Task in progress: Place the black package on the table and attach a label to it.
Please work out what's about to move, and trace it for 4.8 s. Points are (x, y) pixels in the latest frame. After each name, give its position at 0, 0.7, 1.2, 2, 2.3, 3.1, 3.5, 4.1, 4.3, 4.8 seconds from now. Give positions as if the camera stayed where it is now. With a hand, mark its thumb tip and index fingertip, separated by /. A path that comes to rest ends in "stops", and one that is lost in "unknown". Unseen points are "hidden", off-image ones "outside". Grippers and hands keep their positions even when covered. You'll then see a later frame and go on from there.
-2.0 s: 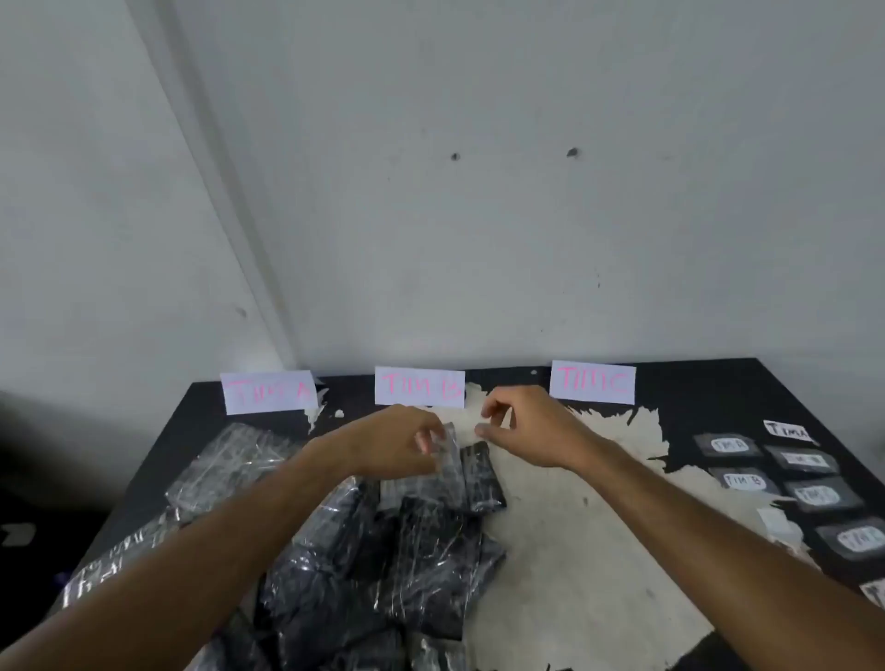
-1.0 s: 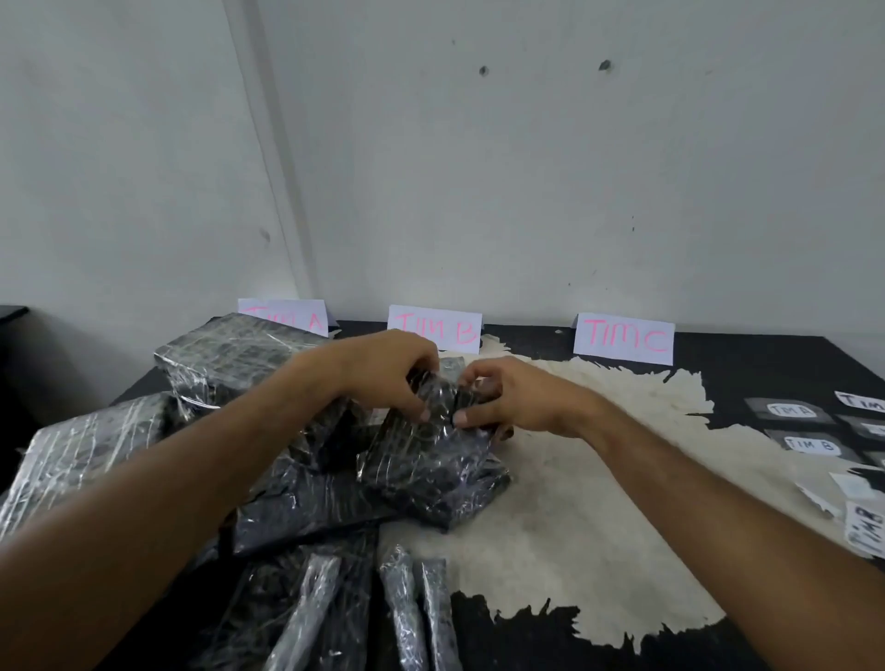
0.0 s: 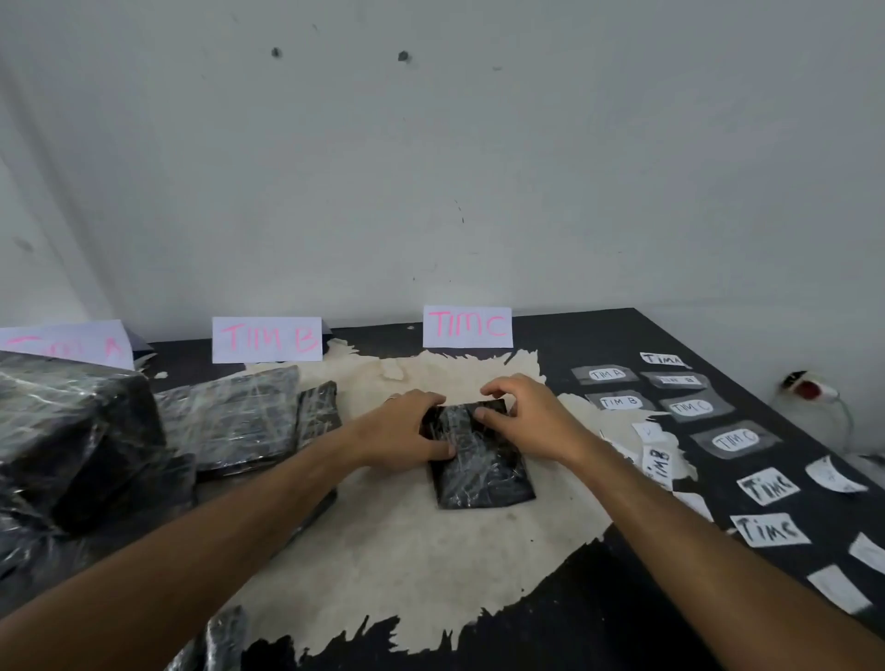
flat square black wrapped package: (478, 458) (508, 440) stops
oval TIM B label on clear tape: (621, 403) (621, 403) (617, 402) (617, 402) (615, 402) (502, 406) (495, 415) (497, 421) stops
left hand: (454, 447)/(441, 393) (481, 423)/(469, 388) (480, 424)/(469, 388) (479, 425)/(468, 389) (480, 424)/(467, 390) (491, 400)/(481, 410) (476, 409)/(469, 415) (478, 419)/(459, 428) (477, 419)/(461, 415) (479, 419)/(477, 406)
right hand: (476, 409)/(481, 388) (645, 366)/(628, 375) (631, 386)/(637, 393) (631, 395)/(631, 401) (630, 383)/(629, 387) (513, 386)/(513, 377) (508, 409)/(516, 398) (508, 416)/(518, 402) (510, 415)/(517, 404) (518, 421)/(513, 408)

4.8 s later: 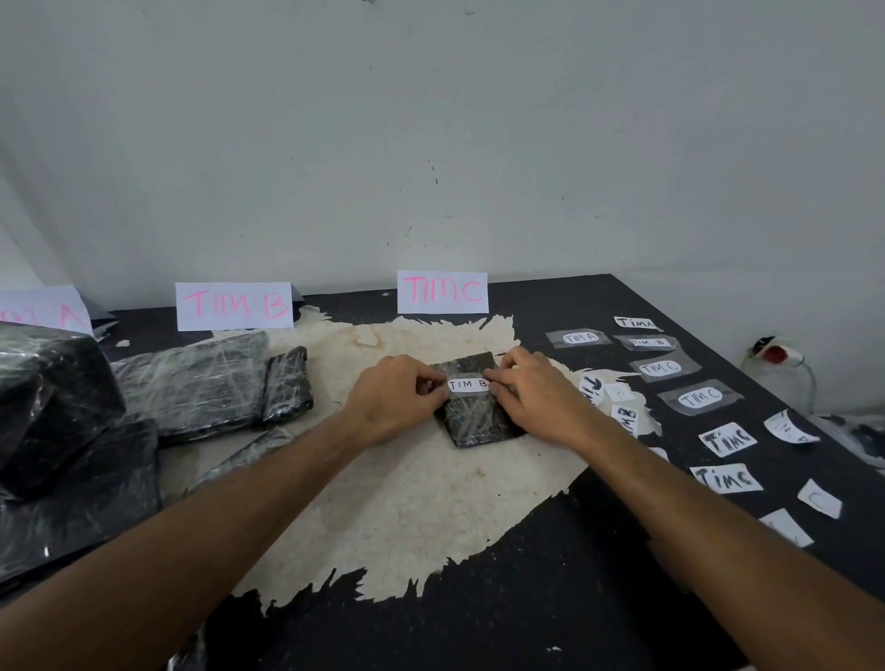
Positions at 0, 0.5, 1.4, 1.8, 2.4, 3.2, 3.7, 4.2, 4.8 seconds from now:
flat square black wrapped package: (477, 405) (476, 404) (448, 398) stops
small black wrapped package: (246, 455) (246, 455) (263, 474) (296, 468) (397, 487) (397, 487) (397, 487) (397, 487) (403, 460)
TIM B paper label with arrow-like T: (590, 386) (590, 386) (590, 386) (590, 386) (578, 384) (561, 381) (441, 395) (398, 439) (421, 412)
left hand: (450, 381)/(449, 369) (454, 390)/(447, 367) (298, 460)/(296, 419) (303, 496)/(313, 429) (486, 454)/(474, 412) (506, 403)/(502, 394) (439, 381)/(430, 398) (382, 435)/(373, 457) (389, 470)/(384, 461)
right hand: (490, 382)/(485, 370) (498, 391)/(497, 369) (291, 461)/(280, 426) (310, 482)/(308, 452) (485, 403)/(486, 404) (572, 361)/(566, 360) (436, 375)/(429, 356) (417, 423)/(409, 427) (441, 399)/(433, 406)

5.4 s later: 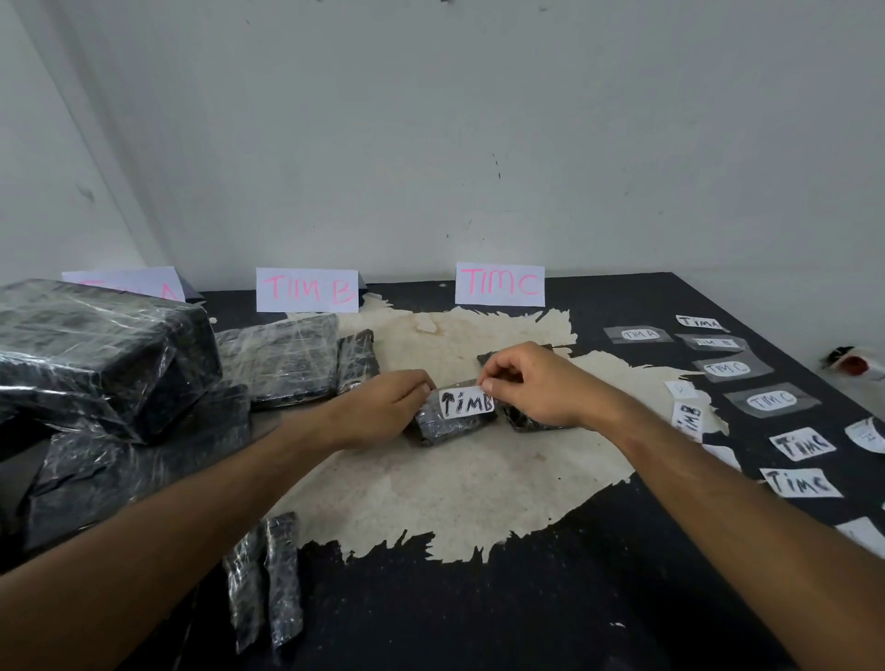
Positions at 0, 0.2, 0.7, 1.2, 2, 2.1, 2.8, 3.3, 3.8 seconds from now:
small narrow black wrapped package: (357, 361) (357, 361) (357, 361) (357, 361) (357, 361) (357, 361) (376, 359) (416, 372) (411, 367)
left hand: (427, 381)/(433, 402) (431, 388)/(431, 404) (445, 392)/(450, 399) (441, 406)/(452, 408) (411, 393)/(424, 378) (384, 387)/(401, 373) (334, 391)/(344, 369) (406, 379)/(409, 341) (540, 371)/(540, 357)
right hand: (481, 382)/(478, 392) (472, 385)/(474, 396) (467, 390)/(467, 397) (462, 402)/(473, 398) (438, 375)/(437, 361) (407, 374)/(414, 360) (397, 366)/(403, 363) (452, 350)/(442, 336) (580, 343)/(582, 344)

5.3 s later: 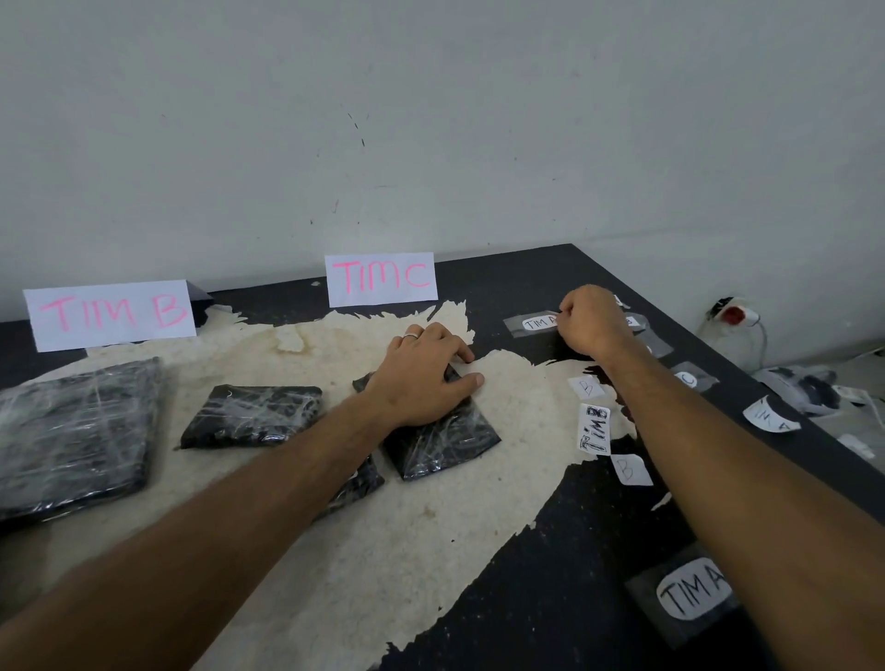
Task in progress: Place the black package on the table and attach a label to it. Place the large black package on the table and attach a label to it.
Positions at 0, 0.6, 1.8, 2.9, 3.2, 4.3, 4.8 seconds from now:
small oval TIM A label on clear tape: (538, 322) (540, 319) (395, 316) (268, 405) (265, 408) (247, 414) (260, 411)
left hand: (480, 371)/(469, 358) (479, 370)/(469, 354) (360, 304)/(361, 315) (240, 395)/(222, 408) (238, 392)/(229, 383) (205, 434)/(207, 384) outside
right hand: (566, 314)/(566, 320) (565, 326)/(571, 312) (423, 308)/(416, 303) (279, 391)/(303, 403) (275, 393)/(287, 390) (240, 419)/(248, 379) outside

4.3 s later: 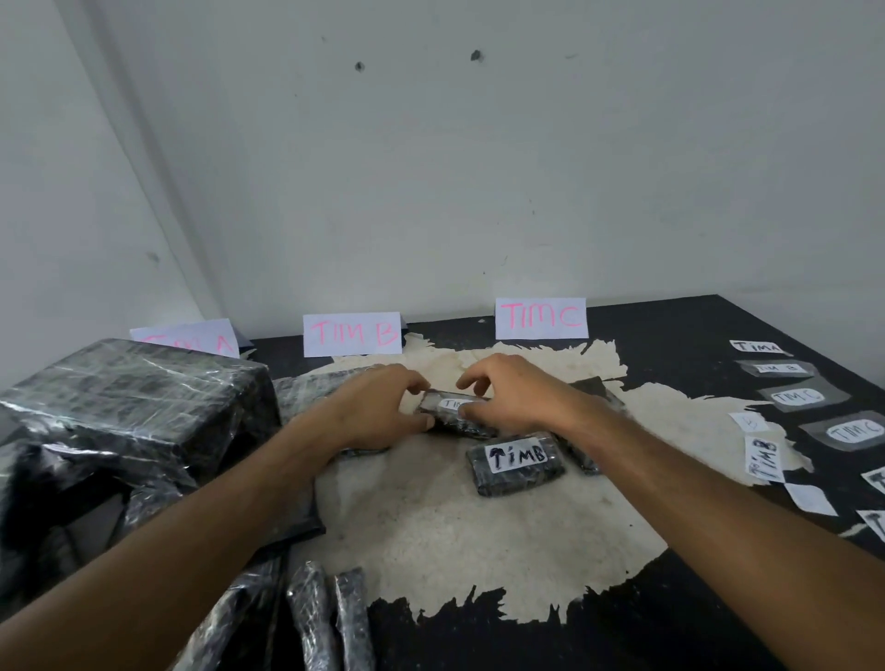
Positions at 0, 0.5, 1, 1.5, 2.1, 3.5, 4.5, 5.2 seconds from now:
large black wrapped box: (145, 408) (145, 408) (164, 407) (405, 396) (543, 511) (563, 548) stops
rectangular TIM B paper label: (763, 458) hidden hidden hidden hidden (759, 456) (652, 388) (546, 488)
left hand: (434, 414)/(429, 381) (245, 370)/(279, 352) (242, 382)/(226, 361) (365, 410)/(360, 325) (485, 576)/(482, 407) (688, 537)/(641, 430) (628, 422)/(597, 397) (541, 477)/(527, 484)
right hand: (457, 406)/(456, 381) (243, 461)/(283, 353) (207, 451)/(242, 369) (499, 401)/(493, 336) (711, 559)/(627, 415) (778, 438)/(777, 453) (666, 385)/(672, 374) (556, 463)/(579, 480)

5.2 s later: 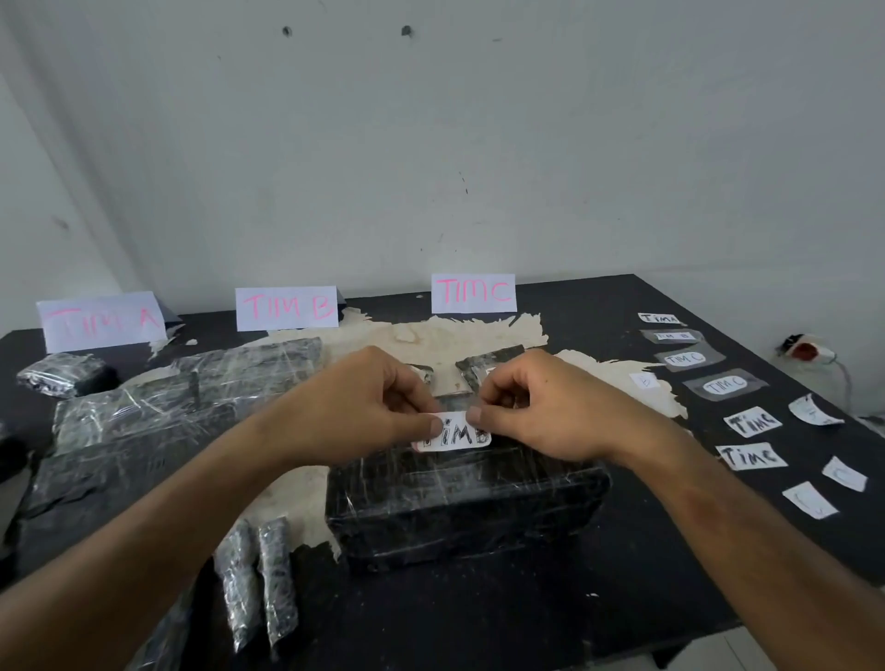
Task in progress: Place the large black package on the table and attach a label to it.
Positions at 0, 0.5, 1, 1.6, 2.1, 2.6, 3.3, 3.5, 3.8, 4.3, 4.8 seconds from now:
large oval TIM A label on clear tape: (732, 518) (732, 518) (732, 518) (732, 518) (735, 517) (744, 505) (697, 367) (636, 350) (475, 332) (269, 350) (251, 373)
left hand: (448, 421)/(436, 428) (438, 443)/(429, 435) (444, 447)/(442, 438) (629, 406)/(638, 409) (674, 468)/(680, 473) (681, 472)/(679, 469) (650, 370)/(646, 356) (591, 353)/(593, 335) (438, 329)/(446, 322) (252, 340)/(254, 345) (237, 374)/(235, 361)
right hand: (462, 410)/(483, 424) (470, 435)/(495, 422) (483, 437)/(491, 422) (666, 412)/(665, 412) (748, 493)/(745, 485) (749, 456)/(750, 467) (730, 349)/(727, 348) (670, 335)/(658, 327) (525, 317)/(519, 324) (319, 338)/(320, 343) (294, 366)/(293, 369)

